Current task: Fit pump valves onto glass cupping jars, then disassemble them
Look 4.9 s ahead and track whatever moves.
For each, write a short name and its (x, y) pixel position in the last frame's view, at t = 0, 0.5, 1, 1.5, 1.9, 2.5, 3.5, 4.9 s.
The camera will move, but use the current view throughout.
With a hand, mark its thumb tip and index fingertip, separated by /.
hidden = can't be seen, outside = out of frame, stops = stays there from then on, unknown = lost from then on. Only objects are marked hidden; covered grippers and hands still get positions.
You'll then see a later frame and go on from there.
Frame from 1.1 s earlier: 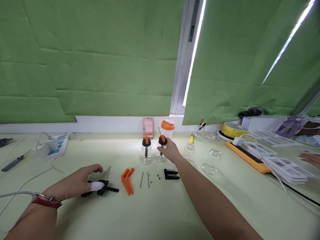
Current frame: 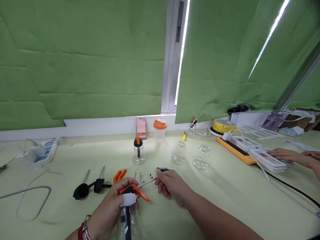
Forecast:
clear glass jar: (129, 225) (126, 221) (125, 223) (124, 224) (123, 223) (124, 223) (138, 207) (141, 187)
black pump head with metal spout: (129, 194) (125, 191) (125, 191) (125, 191) (124, 190) (122, 190) (122, 184) (118, 187)
orange pump lever: (140, 193) (138, 190) (137, 190) (138, 190) (137, 190) (136, 187) (133, 174) (125, 168)
black pump tube: (128, 225) (125, 220) (124, 223) (124, 224) (123, 223) (124, 221) (135, 203) (138, 187)
left hand: (137, 196)/(139, 185) (135, 186)/(137, 184) (135, 186)/(136, 183) (135, 186)/(136, 183) (133, 185)/(135, 183) (132, 185)/(133, 181) (127, 172)/(130, 170) (123, 172)/(123, 188)
right hand: (155, 172)/(155, 187) (153, 173)/(155, 182) (152, 173)/(155, 181) (152, 175)/(154, 178) (154, 175)/(156, 177) (153, 180)/(152, 180) (157, 175)/(158, 179) (153, 193)/(148, 172)

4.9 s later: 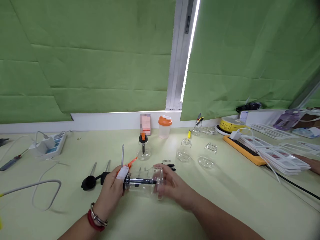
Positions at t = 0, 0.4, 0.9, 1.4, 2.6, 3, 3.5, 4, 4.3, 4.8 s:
clear glass jar: (147, 182) (150, 186) (147, 180) (157, 174) (196, 161) stops
black pump head with metal spout: (126, 181) (128, 183) (124, 180) (119, 175) (135, 192) (131, 187) (132, 188) (132, 185) (142, 192) (142, 186)
orange pump lever: (133, 162) (134, 164) (131, 160) (122, 156) (143, 171) (139, 167) (140, 168) (138, 165) (144, 176) (146, 207)
black pump tube: (145, 181) (145, 184) (145, 180) (136, 169) (158, 193) (153, 186) (154, 187) (149, 183) (162, 187) (155, 185)
thin metal piston rod: hidden hidden hidden hidden hidden hidden hidden hidden (152, 192) (149, 184)
left hand: (129, 166)/(129, 182) (134, 168)/(132, 180) (130, 166)/(130, 182) (121, 163)/(123, 173) (137, 176)/(140, 186) (135, 173)/(136, 183) (136, 174)/(137, 183) (135, 171)/(138, 184) (136, 186)/(136, 171) (149, 188)/(149, 190)
right hand: (159, 188)/(154, 167) (156, 188)/(153, 171) (157, 190)/(157, 163) (174, 180)/(163, 160) (177, 188)/(166, 172) (168, 162)/(161, 160) (168, 165)/(161, 161) (164, 196)/(149, 179) (167, 191)/(156, 185) (159, 184)/(156, 183)

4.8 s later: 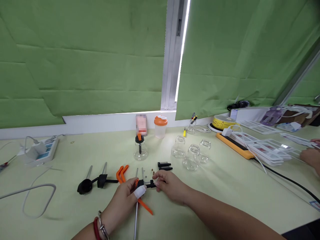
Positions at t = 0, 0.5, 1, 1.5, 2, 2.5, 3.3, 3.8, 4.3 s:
right hand: (157, 182)/(153, 182) (153, 184)/(149, 175) (151, 183)/(149, 177) stops

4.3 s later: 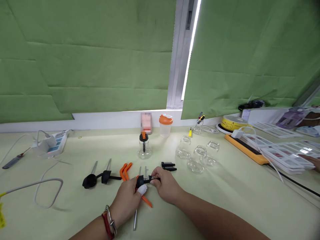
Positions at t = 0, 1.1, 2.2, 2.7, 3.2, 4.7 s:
black pump head with metal spout: (141, 181) (132, 172) (133, 173) (135, 174) (136, 176) (136, 176)
orange pump lever: (146, 200) (132, 191) (133, 193) (134, 195) stops
black pump tube: (153, 178) (158, 182) (159, 178) (171, 171) (172, 170) (169, 174)
thin metal piston rod: hidden (142, 170) (143, 173) (144, 175) (145, 177) (145, 177)
left hand: (144, 186)/(145, 188) (137, 176)/(135, 177) (137, 177)/(135, 180) (140, 179)/(138, 180) (141, 180)/(139, 183) (141, 181)/(140, 183)
right hand: (154, 181)/(153, 178) (156, 185)/(155, 186) (159, 180)/(157, 179) (170, 173)/(169, 173) (172, 170)/(174, 174) (167, 179)/(168, 174)

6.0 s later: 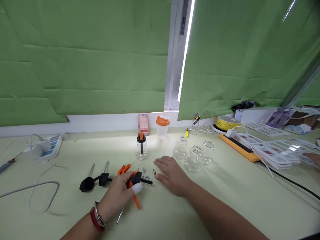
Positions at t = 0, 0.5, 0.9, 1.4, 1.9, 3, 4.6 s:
black pump head with metal spout: (137, 179) (143, 189) (145, 199) (150, 228) hidden (151, 183) (67, 169)
orange pump lever: (135, 200) (136, 212) (136, 226) (140, 224) hidden (117, 182) (116, 174)
thin metal piston rod: (147, 178) (149, 189) (151, 198) (153, 190) (145, 178) (140, 176) (140, 176)
left hand: (141, 184)/(142, 183) (146, 197)/(146, 197) (141, 211)/(140, 209) outside/(138, 230) unknown
right hand: (157, 175)/(153, 163) (152, 206)/(152, 203) (155, 201)/(153, 199) (151, 178)/(154, 183) (145, 187)/(146, 190) (150, 177)/(153, 179) (148, 205)/(142, 195)

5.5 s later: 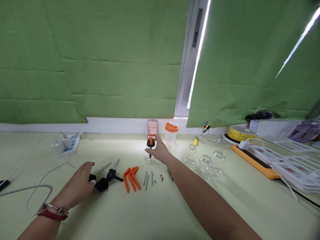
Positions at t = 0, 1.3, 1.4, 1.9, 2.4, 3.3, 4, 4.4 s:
glass jar with black and orange pump: (150, 151) (143, 208) (142, 208) (139, 207) stops
small brass nozzle tip: hidden (164, 180) (165, 181) (164, 181) (164, 183) (164, 189) (162, 188) (163, 181)
left hand: (90, 180)/(94, 164) (150, 182)/(148, 182) (150, 183)/(149, 183) (147, 183)/(147, 184) (148, 184)/(148, 184) (144, 179)/(143, 178) stops
right hand: (146, 149)/(154, 135) (165, 173)/(165, 190) (164, 175)/(166, 190) (164, 176)/(165, 188) (164, 180)/(165, 186) (167, 188)/(165, 188) (164, 186)/(164, 192) (165, 181)/(163, 183)

